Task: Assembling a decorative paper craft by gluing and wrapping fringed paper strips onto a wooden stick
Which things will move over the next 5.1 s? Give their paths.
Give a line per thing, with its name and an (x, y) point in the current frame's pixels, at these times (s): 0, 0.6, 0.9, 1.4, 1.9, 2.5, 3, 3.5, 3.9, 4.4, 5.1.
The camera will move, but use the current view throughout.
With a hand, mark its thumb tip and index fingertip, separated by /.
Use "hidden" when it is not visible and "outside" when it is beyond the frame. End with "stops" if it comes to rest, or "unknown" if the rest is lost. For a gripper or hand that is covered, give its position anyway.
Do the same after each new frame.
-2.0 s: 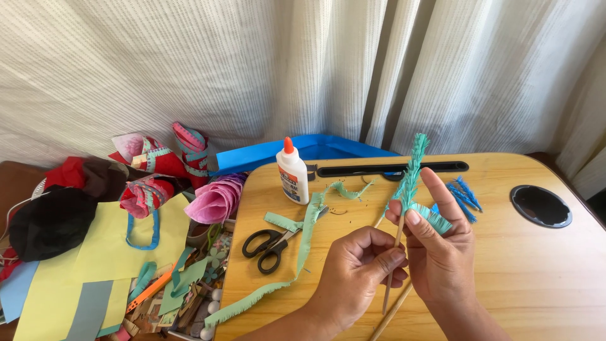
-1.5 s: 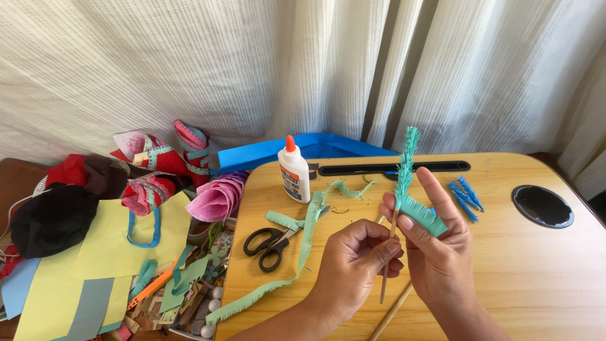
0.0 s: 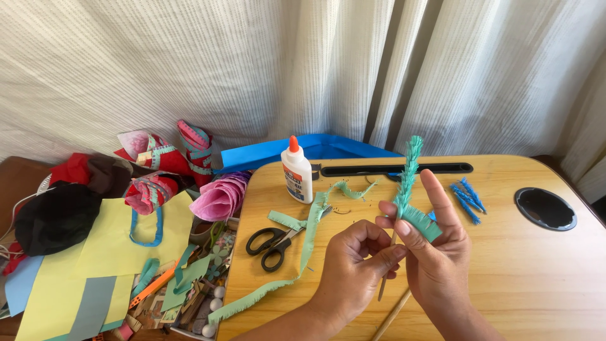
wooden stick wrapped in teal fringed paper: (401, 207) (412, 204) (411, 204) (403, 202) (410, 203) (410, 207) (408, 201) (418, 203) (411, 204) (418, 209) (411, 215)
left hand: (405, 247)/(388, 251) (406, 251)/(409, 246) (406, 250)/(407, 250) (403, 244)/(402, 245) (404, 247)/(404, 249) (405, 248)/(403, 252) (403, 243)/(397, 245) (392, 240)/(392, 236) (386, 235)/(386, 234) (391, 242)/(386, 240) (361, 227)/(363, 228)
right hand: (399, 227)/(427, 174) (412, 214)/(428, 168) (411, 216)/(433, 167) (406, 227)/(438, 168) (420, 209)/(396, 178) (412, 218)/(417, 167) (414, 212)/(431, 167) (436, 207)/(432, 161) (431, 208)/(422, 164) (438, 211)/(422, 165) (424, 214)/(414, 169)

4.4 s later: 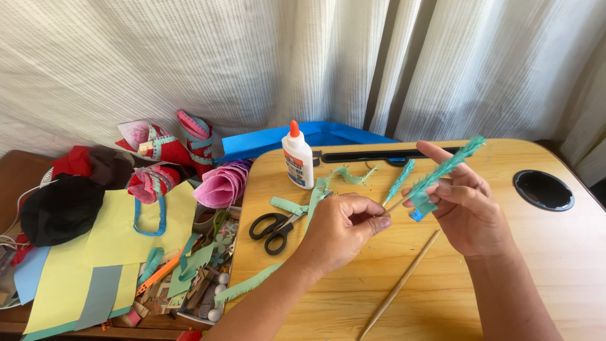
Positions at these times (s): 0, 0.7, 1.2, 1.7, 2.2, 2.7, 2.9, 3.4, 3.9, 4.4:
wooden stick wrapped in teal fringed paper: (419, 189) (412, 195) (410, 182) (458, 147) (421, 162) (412, 166) (389, 178) (372, 194) (361, 203) (362, 203)
white glue bottle with orange cap: (298, 159) (298, 159) (298, 159) (298, 159) (297, 166) (298, 141) (305, 134) (314, 147) (305, 148) (308, 149)
left hand: (392, 221)/(387, 220) (363, 208)/(365, 209) (309, 157)/(311, 152) (252, 129)/(269, 132) (275, 130)/(304, 171) (306, 163)/(279, 110) (324, 158)/(313, 132) (337, 180)/(324, 145) (324, 168)/(316, 142) (324, 166)/(316, 140)
right hand: (438, 191)/(423, 146) (425, 193)/(415, 150) (433, 183)/(419, 173) (483, 150)/(474, 147) (441, 167)/(434, 158) (429, 169)/(420, 160) (403, 178)/(396, 172) (382, 193)/(373, 188) (376, 201)/(364, 196) (376, 202)/(364, 196)

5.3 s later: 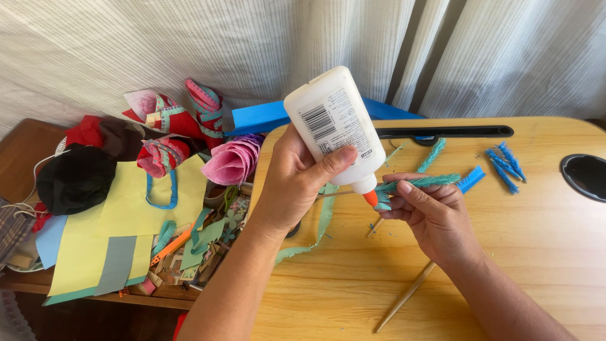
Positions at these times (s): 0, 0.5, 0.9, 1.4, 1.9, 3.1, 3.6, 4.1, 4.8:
wooden stick wrapped in teal fringed paper: (386, 187) (386, 187) (387, 187) (385, 189) (401, 171) (405, 164) (399, 166) (402, 167) (486, 128)
white glue bottle with orange cap: (335, 128) (335, 128) (337, 129) (326, 135) (338, 143) (450, 210) (444, 213) (447, 212) (454, 229)
left hand: (353, 152)/(345, 115) (353, 153)/(345, 115) (355, 155)/(349, 116) (327, 125)/(319, 108) (328, 128)/(332, 107) (465, 245)/(482, 219) (479, 249)/(473, 237) (472, 247)/(483, 233) (452, 241)/(450, 221)
right hand: (402, 186)/(390, 179) (402, 187)/(389, 180) (402, 187)/(390, 180) (402, 188)/(389, 180) (419, 172)/(411, 162) (417, 158)/(426, 178) (412, 158)/(424, 181) (415, 157)/(431, 187) (515, 132)/(498, 128)

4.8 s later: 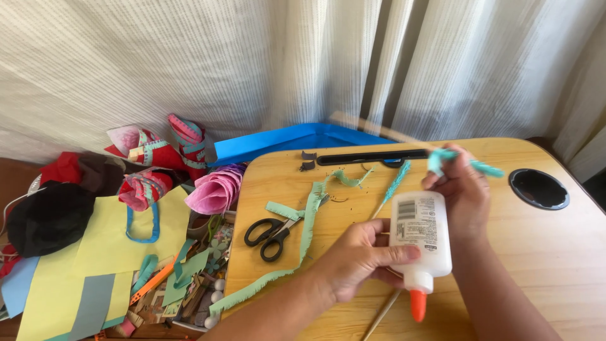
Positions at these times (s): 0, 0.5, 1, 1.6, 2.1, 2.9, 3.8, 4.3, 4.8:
wooden stick wrapped in teal fringed paper: (437, 152) (400, 166) (369, 192) (361, 203) (360, 204) (360, 205) (403, 169) (381, 186) (379, 189)
white glue bottle with orange cap: (419, 242) (313, 158) (310, 150) (305, 152) (306, 151) (306, 151) (414, 226) (396, 228) (389, 223)
left hand: (416, 252)/(416, 235) (332, 195)/(327, 164) (330, 176)/(319, 149) (321, 166)/(310, 148) (320, 165)/(309, 147) (324, 169)/(312, 147) (392, 207)/(418, 228) (417, 237)/(396, 218) (406, 219)/(394, 208)
right hand: (460, 154)/(447, 151) (417, 162)/(405, 161) (380, 186)/(385, 199) (373, 199)/(364, 196) (373, 200)/(363, 197) (373, 201)/(362, 197) (422, 170)/(414, 171) (391, 181)/(385, 186) (394, 188)/(385, 187)

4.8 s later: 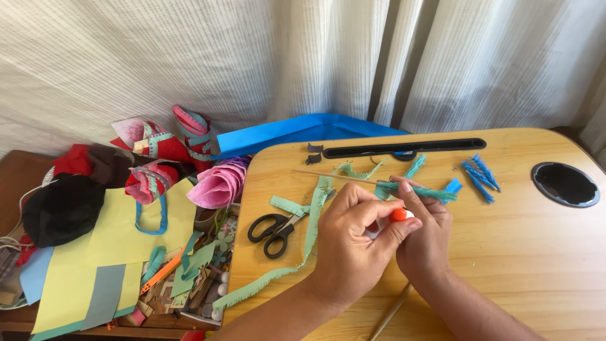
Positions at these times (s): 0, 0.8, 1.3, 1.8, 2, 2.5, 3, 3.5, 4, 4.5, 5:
wooden stick wrapped in teal fringed paper: (388, 185) (368, 193) (372, 195) (375, 196) (375, 194) (372, 191) (434, 166) (443, 165) (447, 166) (450, 165) (402, 181)
white glue bottle with orange cap: (398, 223) (385, 250) (387, 247) (385, 249) (385, 250) (386, 245) (420, 225) (424, 224) (425, 223) (427, 223) (411, 241)
left hand: (417, 220)/(403, 207) (406, 227)/(417, 212) (408, 224)/(400, 222) (405, 230)/(407, 221) (401, 220)/(400, 218) (378, 235)/(383, 233) (374, 234)/(373, 238) (376, 233)/(381, 238) (377, 230)/(378, 234) (380, 227)/(379, 234) (389, 250)/(389, 249)
right hand: (404, 184)/(395, 183) (377, 211)/(373, 198) (387, 188)/(375, 192) (386, 190)/(383, 196) (383, 188)/(384, 199) (386, 186)/(374, 193) (448, 170)/(434, 170) (454, 168)/(444, 163) (457, 169)/(450, 161) (460, 166)/(452, 160) (412, 176)/(403, 190)

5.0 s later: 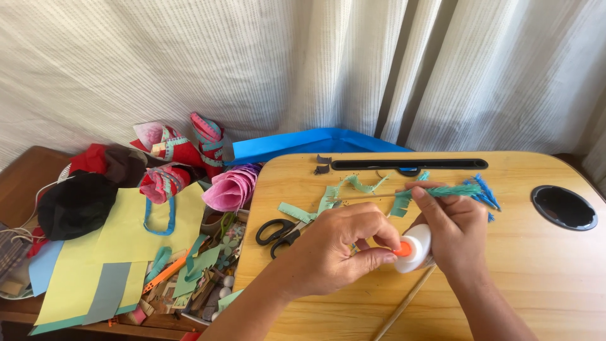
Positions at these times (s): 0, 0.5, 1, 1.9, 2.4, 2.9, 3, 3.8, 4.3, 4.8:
wooden stick wrapped in teal fringed paper: (407, 193) (396, 200) (412, 190) (431, 185) (443, 182) (442, 182) (442, 183) (450, 180) (443, 180) (433, 182)
white glue bottle with orange cap: (414, 248) (407, 254) (413, 243) (421, 238) (426, 235) (425, 237) (426, 238) (434, 232) (432, 233) (429, 236)
left hand: (394, 254)/(394, 252) (389, 257)/(379, 259) (393, 241)/(395, 241) (382, 243)/(381, 243) (384, 231)/(380, 243) (375, 240)/(375, 251) (381, 243)/(378, 255) (370, 213)/(371, 220) (306, 171)/(317, 180) (295, 167)/(300, 162)
right hand: (417, 189)/(408, 202) (404, 195)/(394, 199) (425, 187)/(412, 188) (444, 183)/(434, 186) (456, 181)/(445, 183) (456, 184)/(442, 188) (457, 184)/(441, 189) (466, 178)/(453, 177) (460, 178)/(448, 179) (453, 179)/(438, 180)

